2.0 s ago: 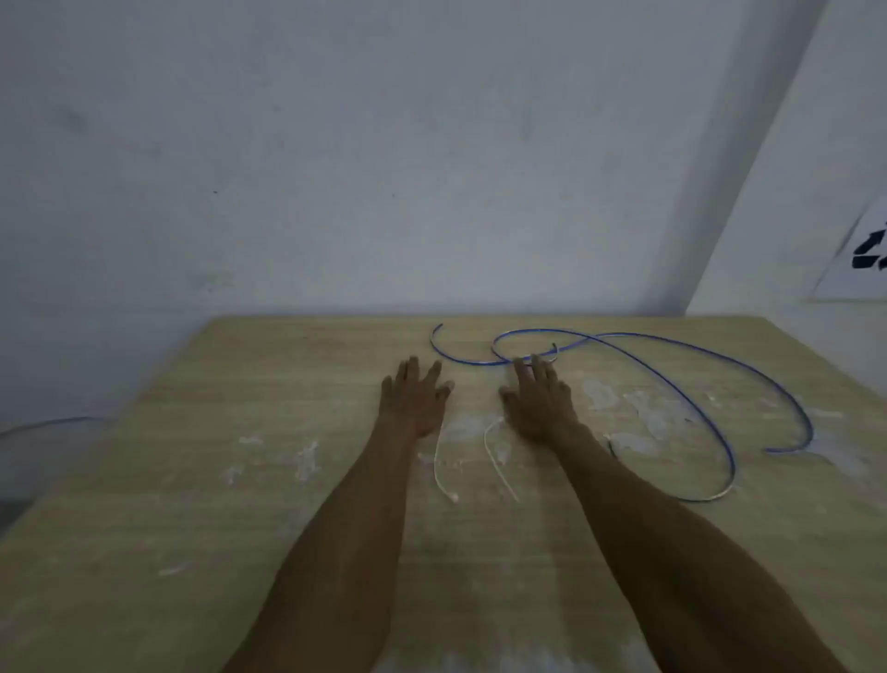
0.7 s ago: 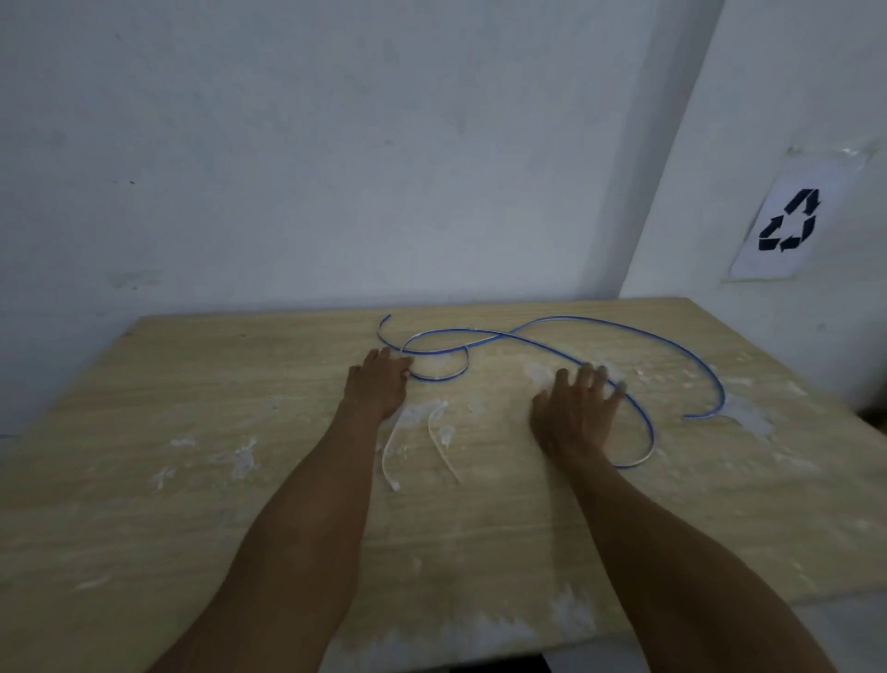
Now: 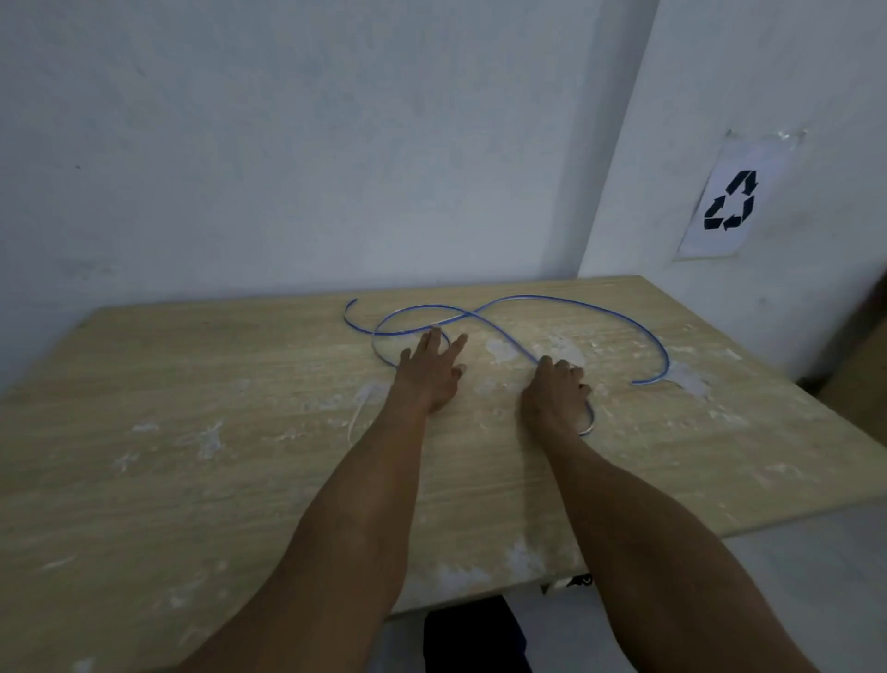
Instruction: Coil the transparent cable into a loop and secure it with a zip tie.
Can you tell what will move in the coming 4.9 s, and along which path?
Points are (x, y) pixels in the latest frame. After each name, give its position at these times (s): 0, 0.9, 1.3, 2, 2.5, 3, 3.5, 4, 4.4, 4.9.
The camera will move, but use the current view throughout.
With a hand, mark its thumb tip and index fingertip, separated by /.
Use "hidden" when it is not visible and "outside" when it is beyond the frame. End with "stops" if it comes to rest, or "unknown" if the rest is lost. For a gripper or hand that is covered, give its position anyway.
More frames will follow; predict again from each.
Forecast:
transparent bluish cable: (516, 343) (369, 203) (275, 204) (276, 252) (296, 252) (301, 253) (299, 258) (303, 247) (298, 244) (321, 252)
left hand: (459, 365)/(461, 333) (367, 199)/(367, 205) (296, 219)/(296, 228) (307, 226)/(325, 233) (313, 206)/(324, 206) (326, 196)/(335, 203) (312, 200)/(323, 199) (299, 198)/(308, 195) (285, 192)/(291, 189) (311, 216)/(322, 219)
right hand: (544, 384)/(544, 373) (428, 264)/(461, 227) (406, 263)/(407, 268) (372, 260)/(381, 261) (363, 221)/(363, 194) (357, 203)/(358, 193) (355, 208)/(362, 215) (364, 210)/(372, 224) (350, 321)/(371, 322) (379, 259)/(373, 237)

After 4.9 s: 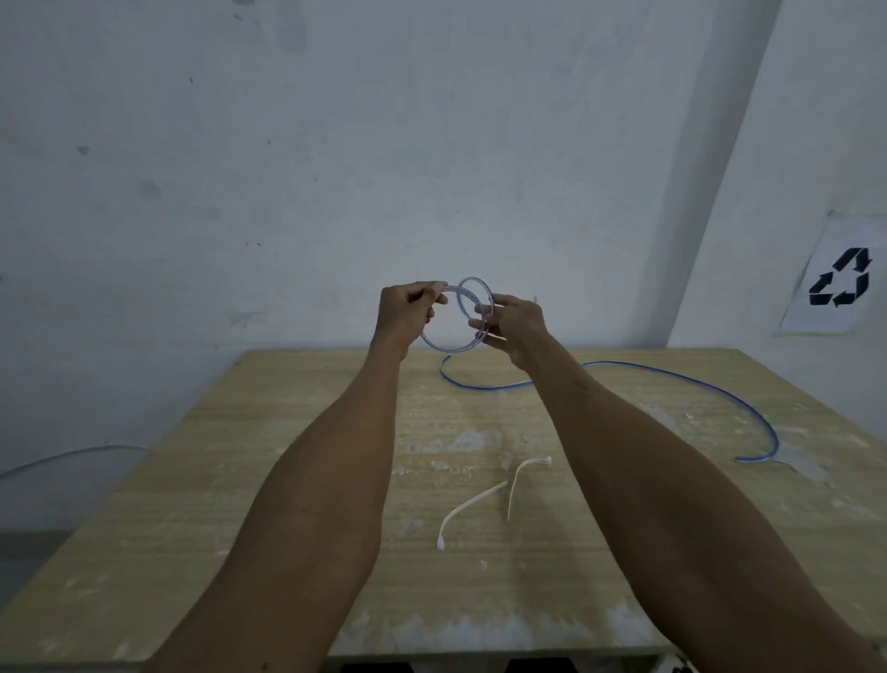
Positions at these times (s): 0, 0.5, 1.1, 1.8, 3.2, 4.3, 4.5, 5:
transparent bluish cable: (457, 316) (458, 317) (462, 315) (449, 296) (467, 320) (467, 327) (470, 331) (474, 338)
left hand: (437, 285)/(443, 288) (443, 283)/(440, 285) (441, 281)/(443, 281) (416, 268)/(421, 267) (440, 295)/(450, 283) (452, 297)/(455, 299) (453, 301)/(456, 303) (457, 310)/(459, 308)
right hand: (488, 322)/(483, 303) (489, 305)/(479, 296) (495, 303)/(484, 295) (479, 327)/(494, 354) (489, 303)/(485, 294) (481, 306)/(484, 300) (482, 311)/(485, 305) (487, 318)/(489, 312)

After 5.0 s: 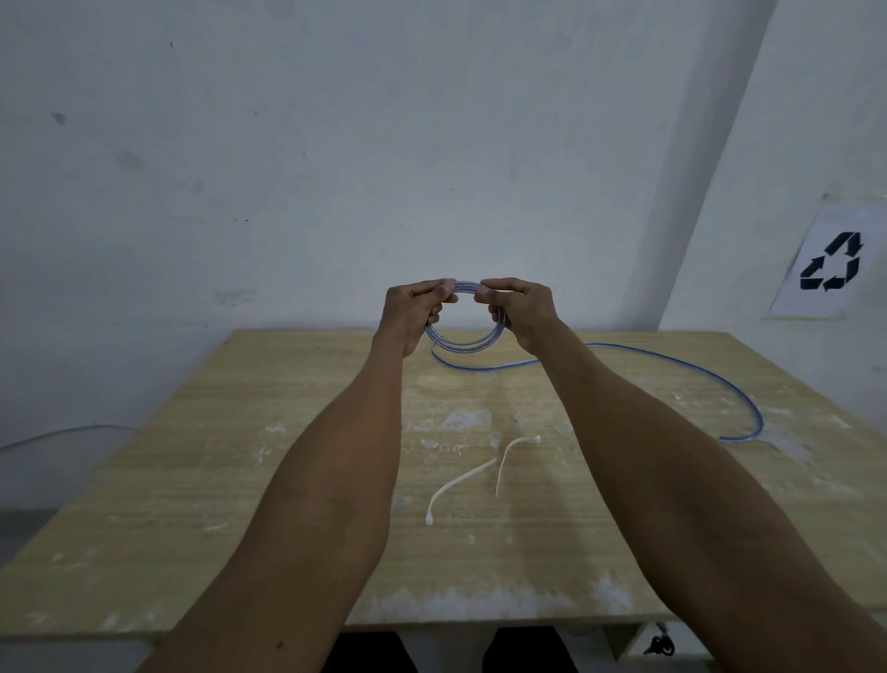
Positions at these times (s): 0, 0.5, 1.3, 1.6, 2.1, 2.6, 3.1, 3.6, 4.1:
transparent bluish cable: (466, 318) (463, 336) (461, 340) (465, 345) (483, 348) (478, 349) (473, 341) (474, 348) (466, 341)
white zip tie: (504, 452) (504, 452) (520, 340) (521, 338) (550, 321) (497, 332) (484, 308) (484, 312) (474, 304)
left hand: (449, 289)/(451, 287) (446, 305)/(447, 305) (449, 310)/(451, 310) (454, 315)/(457, 315) (472, 317)/(476, 317) (471, 318)/(473, 318) (461, 312)/(464, 310) (467, 314)/(470, 311) (454, 311)/(457, 308)
right hand: (479, 297)/(482, 292) (540, 434)/(525, 420) (544, 342)/(542, 345) (526, 320)/(535, 317) (574, 320)/(572, 308) (510, 316)/(520, 305) (479, 332)/(485, 299) (488, 303)/(489, 304) (486, 285)/(475, 296)

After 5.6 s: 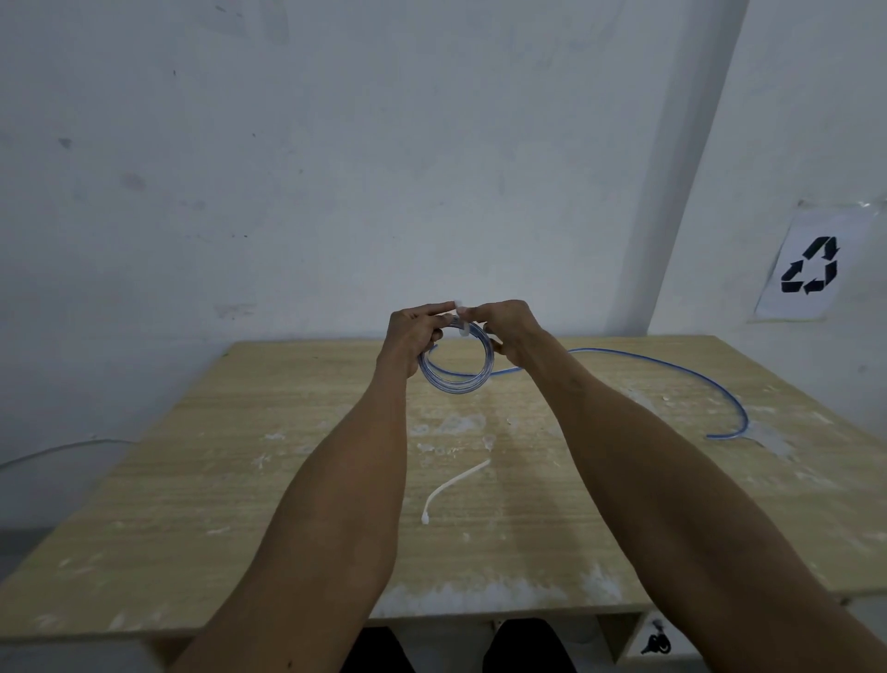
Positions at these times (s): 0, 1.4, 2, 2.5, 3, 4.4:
white zip tie: (462, 319) (459, 318) (466, 313) (455, 322) (451, 319) (439, 313)
left hand: (449, 324)/(454, 308) (446, 323)/(456, 302) (457, 328)/(470, 322) (438, 328)/(449, 317) (451, 306)/(448, 313) (434, 313)/(436, 310)
right hand: (457, 312)/(472, 322) (459, 322)/(464, 320) (477, 286)/(475, 290) (467, 321)/(474, 326) (472, 328)/(471, 330) (463, 319)/(459, 323)

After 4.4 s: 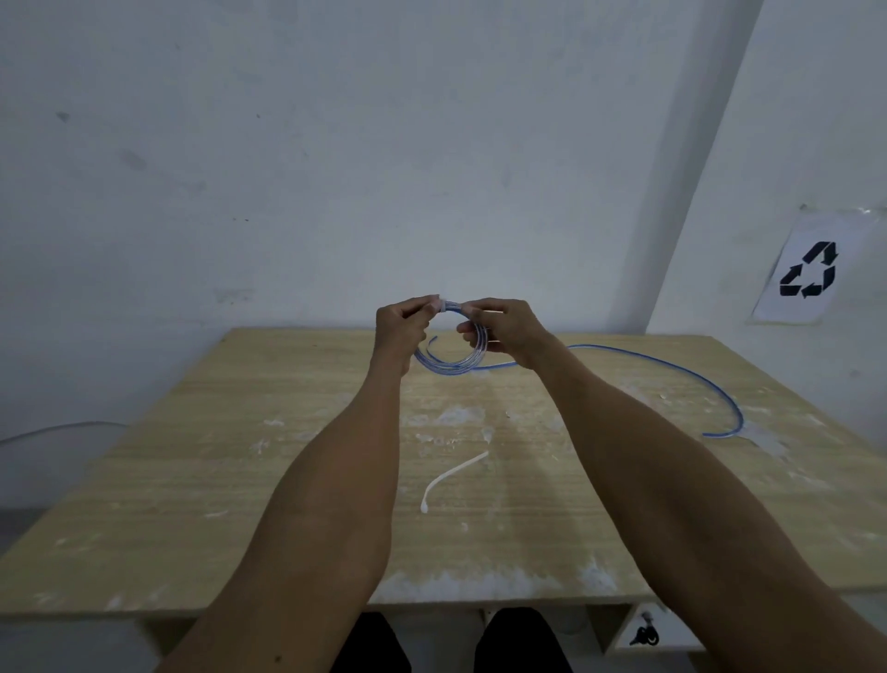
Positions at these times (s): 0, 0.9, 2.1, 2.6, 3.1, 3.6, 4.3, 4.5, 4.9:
transparent bluish cable: (450, 339) (445, 326) (446, 345) (433, 310) (435, 311) (435, 313) (421, 320) (401, 320) (305, 342)
white zip tie: (442, 304) (436, 291) (447, 299) (430, 278) (434, 276) (434, 280) (417, 292) (397, 293) (305, 325)
left hand: (437, 303)/(439, 301) (429, 294)/(429, 290) (444, 300)/(442, 302) (406, 303)/(411, 302) (400, 298)/(413, 298) (400, 303)/(405, 294) (390, 309)/(391, 305) (371, 321)/(369, 309) (277, 336)/(274, 335)
right hand: (467, 311)/(462, 314) (466, 309)/(462, 306) (452, 283)/(450, 285) (465, 312)/(461, 305) (456, 301)/(462, 294) (451, 328)/(454, 297) (447, 327)/(455, 313) (427, 325)/(432, 313) (316, 352)/(325, 348)

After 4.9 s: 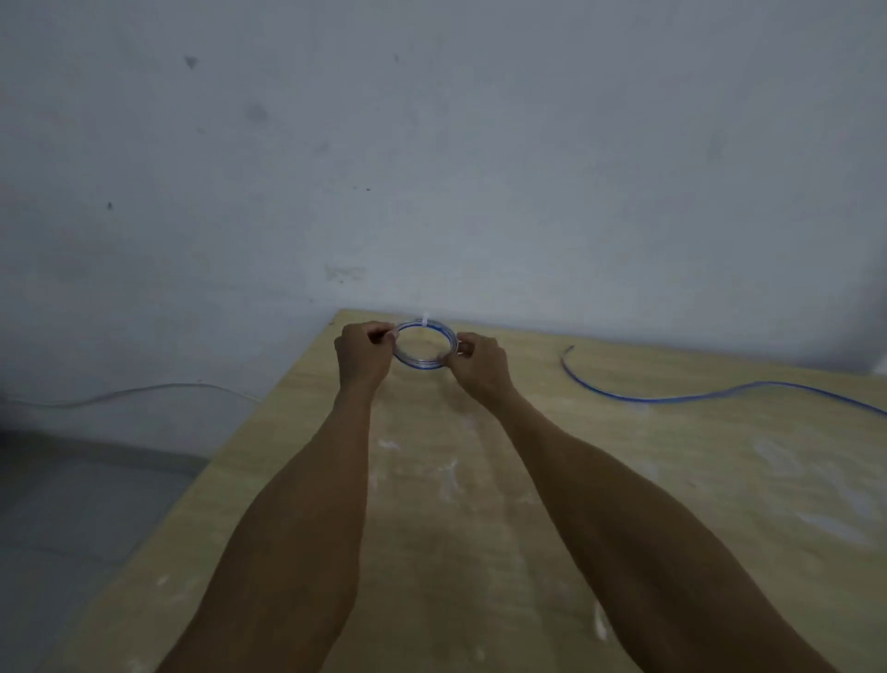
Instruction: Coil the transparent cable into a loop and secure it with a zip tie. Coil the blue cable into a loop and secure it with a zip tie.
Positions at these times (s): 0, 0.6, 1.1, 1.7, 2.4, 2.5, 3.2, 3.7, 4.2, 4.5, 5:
transparent bluish cable: (425, 344) (374, 335) stops
blue cable: (776, 383) (776, 383) (776, 383) (776, 383) (817, 391) (814, 404) (624, 402) (548, 375) (560, 297) (529, 291) (610, 298)
white zip tie: (424, 321) (383, 317) stops
left hand: (394, 333)/(390, 330) (340, 334)/(342, 336) (351, 332)/(327, 334) (436, 382)/(398, 359) (614, 402)/(618, 401) (596, 397)/(601, 396) (649, 420)/(642, 404) (588, 405)/(580, 390) (584, 325)/(591, 314) (550, 325)/(556, 315) (683, 340)/(667, 346)
right hand: (438, 359)/(447, 353) (380, 346)/(405, 322) (382, 353)/(417, 332) (478, 386)/(475, 353) (741, 432)/(730, 414) (742, 430)/(735, 412) (711, 422)/(695, 416) (765, 425)/(768, 434) (756, 398)/(760, 396) (783, 423)/(794, 431) (730, 340)/(738, 344)

